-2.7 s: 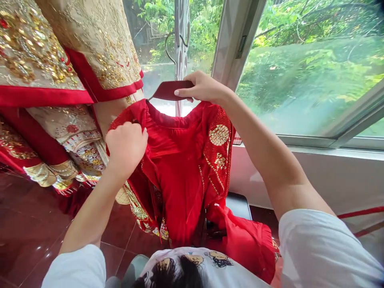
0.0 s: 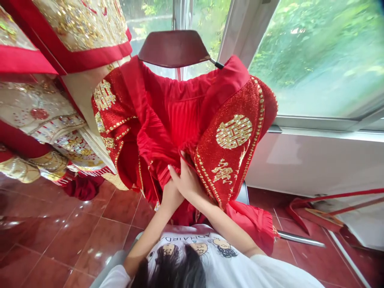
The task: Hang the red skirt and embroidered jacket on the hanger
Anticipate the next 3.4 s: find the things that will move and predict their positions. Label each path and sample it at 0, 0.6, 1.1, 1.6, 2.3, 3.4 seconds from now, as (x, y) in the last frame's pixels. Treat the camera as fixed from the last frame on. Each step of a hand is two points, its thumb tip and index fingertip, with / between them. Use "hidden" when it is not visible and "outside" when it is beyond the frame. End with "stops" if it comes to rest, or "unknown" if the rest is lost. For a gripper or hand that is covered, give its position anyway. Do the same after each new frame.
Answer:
left hand: (181, 186)/(185, 183) (138, 152)/(154, 146) (169, 140)/(169, 138) (208, 148)/(199, 133) (203, 133)/(209, 134) unknown
right hand: (170, 168)/(170, 151) (218, 161)/(206, 154) (197, 140)/(191, 145) (204, 126)/(201, 129) (196, 166)/(198, 166) (189, 195)/(190, 209)

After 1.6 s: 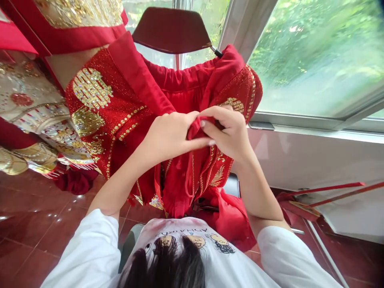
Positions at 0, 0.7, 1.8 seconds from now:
left hand: (203, 141)/(195, 126) (199, 125)/(205, 126) unknown
right hand: (201, 117)/(197, 121) (192, 160)/(193, 160) (184, 187)/(184, 201)

